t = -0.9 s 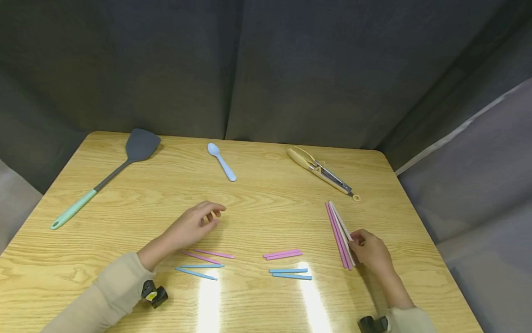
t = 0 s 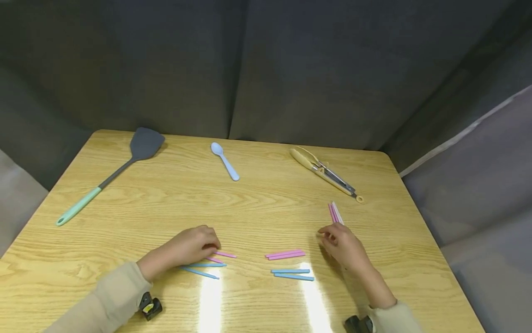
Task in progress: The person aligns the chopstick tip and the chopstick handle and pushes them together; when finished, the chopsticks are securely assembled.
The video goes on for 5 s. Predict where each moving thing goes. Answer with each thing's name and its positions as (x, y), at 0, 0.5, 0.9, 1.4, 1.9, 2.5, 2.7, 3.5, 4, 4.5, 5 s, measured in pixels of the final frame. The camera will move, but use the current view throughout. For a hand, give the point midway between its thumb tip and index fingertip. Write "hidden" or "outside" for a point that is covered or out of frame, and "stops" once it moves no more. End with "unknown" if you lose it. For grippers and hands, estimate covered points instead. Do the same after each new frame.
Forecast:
pink chopstick tip: (223, 254) (223, 253) (223, 252) (223, 252) (220, 243) (228, 219) (230, 213) (239, 206) (242, 207) (244, 208) (246, 209)
pink chopstick handle: (285, 253) (279, 255) (279, 254) (280, 254) (284, 251) (288, 222) (289, 218) (282, 210) stops
left hand: (227, 247) (228, 249) (230, 247) (229, 247) (230, 242) (235, 217) (237, 211) (246, 206) (249, 206) (251, 208) (255, 209)
right hand: (327, 235) (292, 252) (289, 252) (290, 253) (290, 249) (294, 222) (294, 218) (289, 210) stops

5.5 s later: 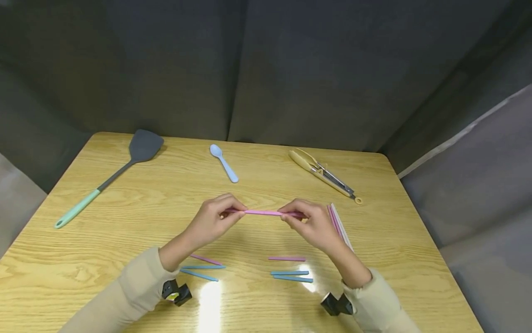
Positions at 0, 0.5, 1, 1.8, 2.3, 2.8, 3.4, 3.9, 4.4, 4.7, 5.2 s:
pink chopstick tip: (245, 212) (247, 204) (251, 205) (340, 201) (345, 214) (343, 218) stops
pink chopstick handle: (282, 214) (284, 207) (290, 211) (353, 231) (360, 245) (357, 248) stops
pink chopstick tip: (205, 259) (205, 259) (205, 259) (205, 259) (205, 259) (205, 259) (212, 260) (212, 260) (213, 257) (212, 257) (213, 244)
pink chopstick handle: (287, 259) (287, 259) (287, 259) (287, 259) (287, 259) (287, 259) (287, 259) (287, 259) (282, 257) (283, 256) (291, 245)
left hand: (254, 212) (258, 205) (257, 202) (224, 203) (218, 208) (218, 221) (221, 253) (220, 255) (219, 254) (219, 253) (223, 243)
right hand: (288, 214) (290, 209) (294, 212) (357, 228) (362, 238) (359, 240) (347, 230) (303, 247) (290, 255) (291, 254) (296, 244)

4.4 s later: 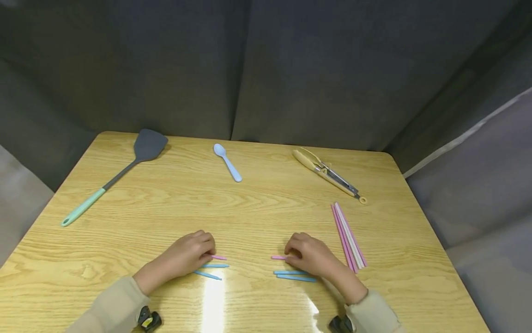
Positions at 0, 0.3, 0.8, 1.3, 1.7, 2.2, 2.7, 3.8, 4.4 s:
pink chopstick tip: (215, 257) (215, 257) (216, 244) (222, 220) (229, 206) (242, 205) (249, 205) stops
pink chopstick handle: (285, 257) (286, 256) (293, 245) (299, 225) (292, 215) (285, 209) stops
left hand: (222, 253) (222, 252) (226, 242) (231, 219) (239, 207) (251, 207) (255, 206) stops
right hand: (293, 255) (294, 254) (299, 244) (305, 226) (299, 215) (291, 210) stops

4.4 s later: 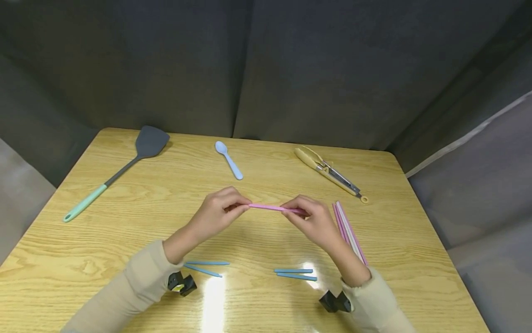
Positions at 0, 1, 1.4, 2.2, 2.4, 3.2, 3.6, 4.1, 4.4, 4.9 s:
pink chopstick tip: (251, 205) (255, 207) (278, 194) (353, 211) (351, 215) stops
pink chopstick handle: (287, 210) (291, 212) (313, 211) (371, 239) (368, 241) (363, 245) (365, 249) stops
blue chopstick tip: (208, 264) (208, 264) (208, 264) (208, 264) (208, 264) (208, 264) (221, 264) (219, 261) (220, 259) (218, 243)
left hand: (259, 207) (262, 208) (255, 200) (234, 202) (233, 205) (230, 250) (228, 259) (226, 259) (226, 256) (229, 243)
right hand: (290, 210) (294, 212) (319, 213) (373, 236) (371, 237) (365, 237) (321, 247) (303, 264) stops

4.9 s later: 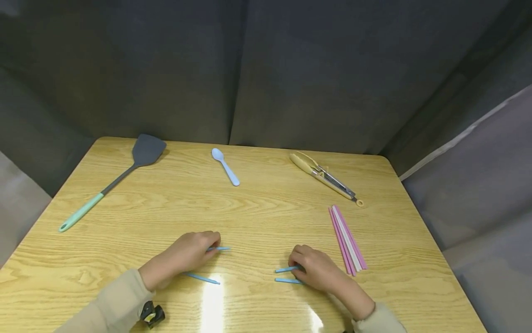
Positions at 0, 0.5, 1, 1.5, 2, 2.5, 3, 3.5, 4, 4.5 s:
blue chopstick tip: (215, 249) (220, 216) (233, 210) (244, 210) (246, 211) (247, 210) (250, 213) (247, 211) (253, 217) (300, 208)
blue chopstick handle: (290, 269) (298, 229) (294, 212) (286, 213) (283, 213) (284, 212) (285, 215) (283, 214) (290, 225) (320, 235)
left hand: (226, 248) (232, 216) (244, 209) (252, 209) (253, 210) (255, 211) (258, 214) (255, 213) (259, 212) (241, 199)
right hand: (298, 267) (304, 230) (300, 212) (293, 213) (289, 213) (287, 213) (290, 216) (287, 216) (293, 224) (325, 235)

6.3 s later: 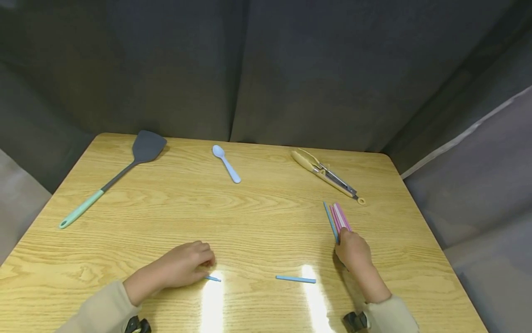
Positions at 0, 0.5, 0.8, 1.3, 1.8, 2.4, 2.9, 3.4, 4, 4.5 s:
blue chopstick handle: (337, 239) (340, 248) (343, 255) (343, 255) (343, 255) (343, 255) hidden hidden hidden hidden
blue chopstick tip: (210, 277) (208, 274) (208, 273) (208, 273) (216, 249) (233, 214) (244, 205) (247, 206) stops
blue chopstick handle: (296, 278) (296, 278) (296, 278) (293, 278) (298, 262) (295, 219) (288, 209) (286, 207) stops
left hand: (221, 268) (216, 271) (217, 272) (217, 270) (226, 248) (242, 213) (253, 206) (255, 207) stops
right hand: (347, 242) (331, 242) (304, 263) (299, 276) (301, 260) (300, 219) (293, 208) (290, 206) (289, 208) (288, 211)

